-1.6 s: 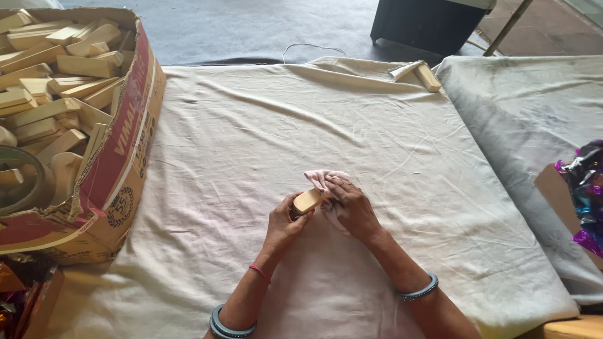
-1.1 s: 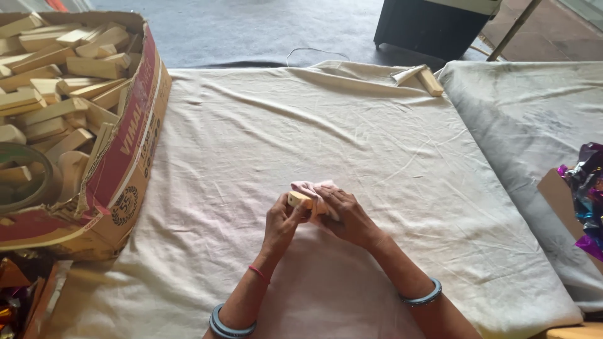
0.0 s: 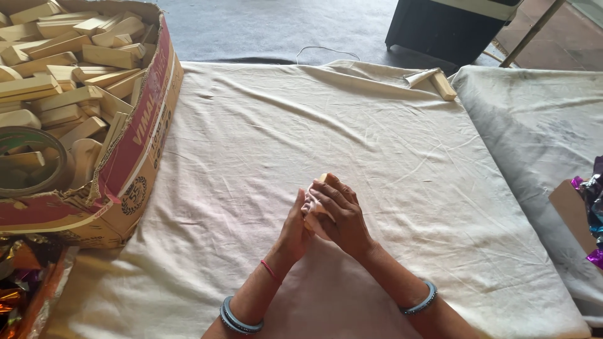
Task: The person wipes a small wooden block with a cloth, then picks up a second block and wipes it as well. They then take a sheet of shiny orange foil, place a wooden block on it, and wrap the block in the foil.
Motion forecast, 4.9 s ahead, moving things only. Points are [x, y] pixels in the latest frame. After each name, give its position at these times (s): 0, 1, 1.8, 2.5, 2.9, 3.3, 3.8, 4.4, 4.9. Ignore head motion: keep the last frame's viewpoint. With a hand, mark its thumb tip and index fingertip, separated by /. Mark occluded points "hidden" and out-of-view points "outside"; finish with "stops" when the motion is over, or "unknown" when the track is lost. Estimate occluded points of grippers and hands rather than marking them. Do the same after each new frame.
contoured wooden block: [318, 196] [310, 162] hidden hidden [335, 177] [307, 166] [345, 184] [307, 166] [329, 187]
pale pink wiping cloth: [315, 207] [318, 198] [326, 174] [322, 174] [359, 166] [303, 178] [353, 166] [303, 175] [343, 179]
left hand: [299, 192]/[324, 195] [301, 168]/[319, 169] [323, 175]/[333, 167] [310, 171]/[327, 165] [328, 173]/[344, 178] [295, 170]/[313, 161] [358, 198]/[354, 185] [284, 167]/[314, 158] [320, 171]/[337, 181]
right hand: [316, 210]/[313, 191] [325, 186]/[316, 180] [336, 163]/[330, 152] [320, 173]/[317, 157] [372, 148]/[365, 144] [307, 186]/[305, 164] [360, 150]/[355, 149] [307, 191]/[307, 163] [353, 155]/[347, 146]

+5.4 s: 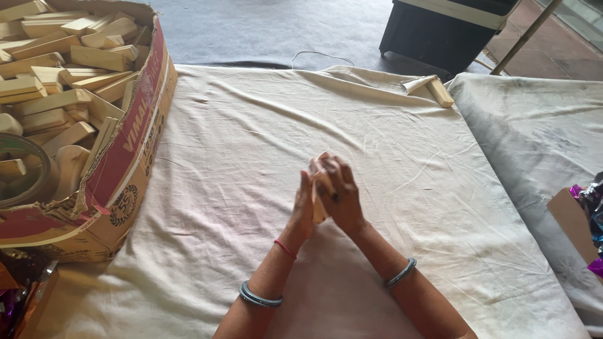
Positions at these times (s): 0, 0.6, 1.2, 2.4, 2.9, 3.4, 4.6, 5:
contoured wooden block: [318, 198] [297, 177] [315, 190] [311, 187] [307, 183] [295, 179] [299, 179] [314, 193]
pale pink wiping cloth: [320, 179] [307, 193] [330, 197] [324, 188] [347, 185] [297, 200] [299, 197] [323, 182]
left hand: [304, 174]/[325, 169] [285, 170]/[308, 169] [309, 174]/[326, 180] [303, 171]/[321, 165] [297, 172]/[309, 174] [280, 170]/[299, 173] [288, 170]/[298, 169] [306, 169]/[325, 176]
right hand: [316, 186]/[319, 162] [307, 195]/[308, 174] [334, 171]/[328, 159] [323, 187]/[321, 169] [353, 168]/[356, 158] [303, 211]/[295, 198] [306, 210]/[294, 197] [332, 187]/[322, 170]

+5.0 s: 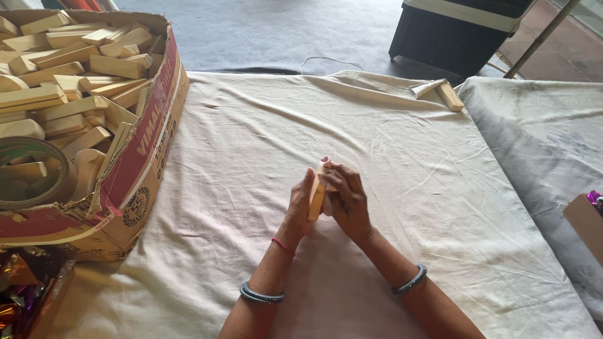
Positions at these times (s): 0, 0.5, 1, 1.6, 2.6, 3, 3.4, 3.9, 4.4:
contoured wooden block: [318, 195] [292, 182] [322, 193] [285, 182] [292, 181] [310, 198] [318, 206] [302, 188] [298, 180]
pale pink wiping cloth: [326, 184] [315, 203] [336, 201] [303, 218] [301, 203] [322, 207] [341, 208] [314, 229] [312, 219]
left hand: [309, 171]/[328, 178] [277, 167]/[303, 164] [314, 174]/[332, 183] [272, 169]/[288, 167] [278, 168]/[293, 171] [309, 180]/[325, 184] [332, 198]/[331, 203] [288, 171]/[307, 184] [289, 169]/[307, 174]
right hand: [335, 189]/[325, 172] [326, 202]/[316, 192] [341, 179]/[335, 165] [304, 225]/[297, 220] [306, 210]/[296, 201] [330, 194]/[322, 179] [339, 180]/[334, 170] [310, 200]/[318, 175] [301, 209]/[303, 185]

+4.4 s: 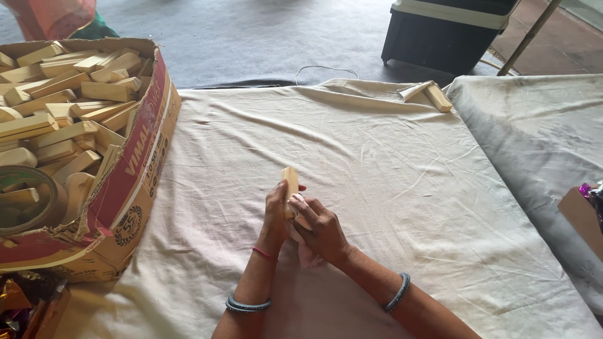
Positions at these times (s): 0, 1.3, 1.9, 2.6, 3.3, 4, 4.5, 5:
contoured wooden block: [290, 191] [291, 194] [311, 207] [375, 190] stops
pale pink wiping cloth: [304, 231] [305, 237] [342, 255] [380, 229] [323, 223] [323, 222] [323, 221] [331, 216]
slotted wooden block: [24, 127] [24, 127] [24, 127] [24, 127] [24, 127] [24, 127] [29, 115] [280, 187]
left hand: [281, 180]/[300, 185] [286, 181]/[293, 180] [299, 187]/[320, 184] [326, 196]/[329, 189] [293, 184]/[293, 176] [49, 116]/[48, 107] [47, 142]/[37, 126] [270, 176]/[273, 172]
right hand: [294, 221]/[293, 197] [296, 223]/[304, 203] [325, 221]/[329, 208] [371, 195]/[387, 188] [317, 235]/[320, 211] [320, 234]/[323, 211] [318, 234]/[322, 212] [323, 222]/[329, 200]

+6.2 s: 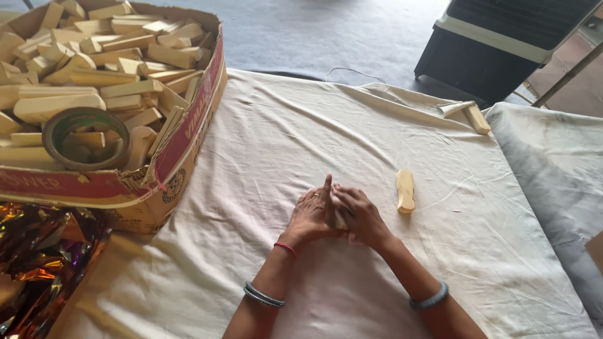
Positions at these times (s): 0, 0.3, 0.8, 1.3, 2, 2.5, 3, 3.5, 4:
pale pink wiping cloth: [345, 218] [340, 220] [340, 233] [343, 228] [366, 219] [376, 208] [356, 222] [335, 231] [364, 228]
slotted wooden block: [337, 211] [336, 204] [336, 204] [341, 207] [352, 209] [356, 208] [343, 214] [334, 205] [345, 218]
left hand: [345, 237]/[325, 174] [342, 234]/[328, 175] [340, 235]/[334, 175] [342, 204]/[337, 179] [341, 198]/[355, 195] [342, 198]/[355, 195] [343, 200]/[355, 209] [322, 192]/[334, 187] [349, 207]/[355, 213]
right hand: [337, 209]/[333, 195] [337, 221]/[332, 204] [341, 231]/[334, 219] [347, 220]/[345, 202] [371, 207]/[370, 190] [380, 200]/[381, 185] [362, 208]/[364, 190] [339, 238]/[330, 223] [371, 207]/[365, 191]

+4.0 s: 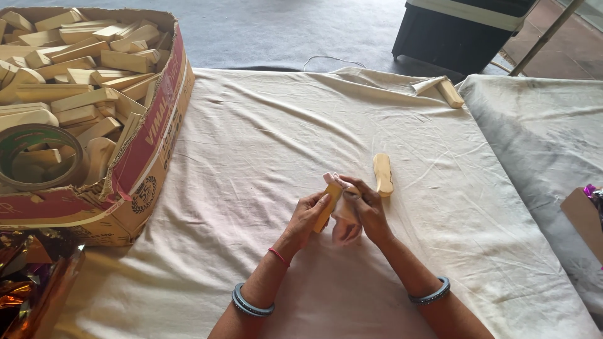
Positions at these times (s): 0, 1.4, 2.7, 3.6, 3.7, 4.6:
pale pink wiping cloth: [345, 215] [335, 214] [332, 206] [337, 211] [335, 211] [312, 210]
slotted wooden block: [326, 207] [321, 204] [317, 206] [325, 207] [324, 209] [305, 199]
left hand: [329, 195]/[337, 200] [321, 189]/[335, 187] [303, 182]/[329, 182] [321, 186]/[336, 191] [318, 187]/[336, 191] [295, 179]/[311, 176]
right hand: [350, 193]/[343, 177] [342, 198]/[337, 178] [333, 208]/[326, 189] [342, 202]/[334, 181] [341, 204]/[333, 182] [318, 227]/[307, 218]

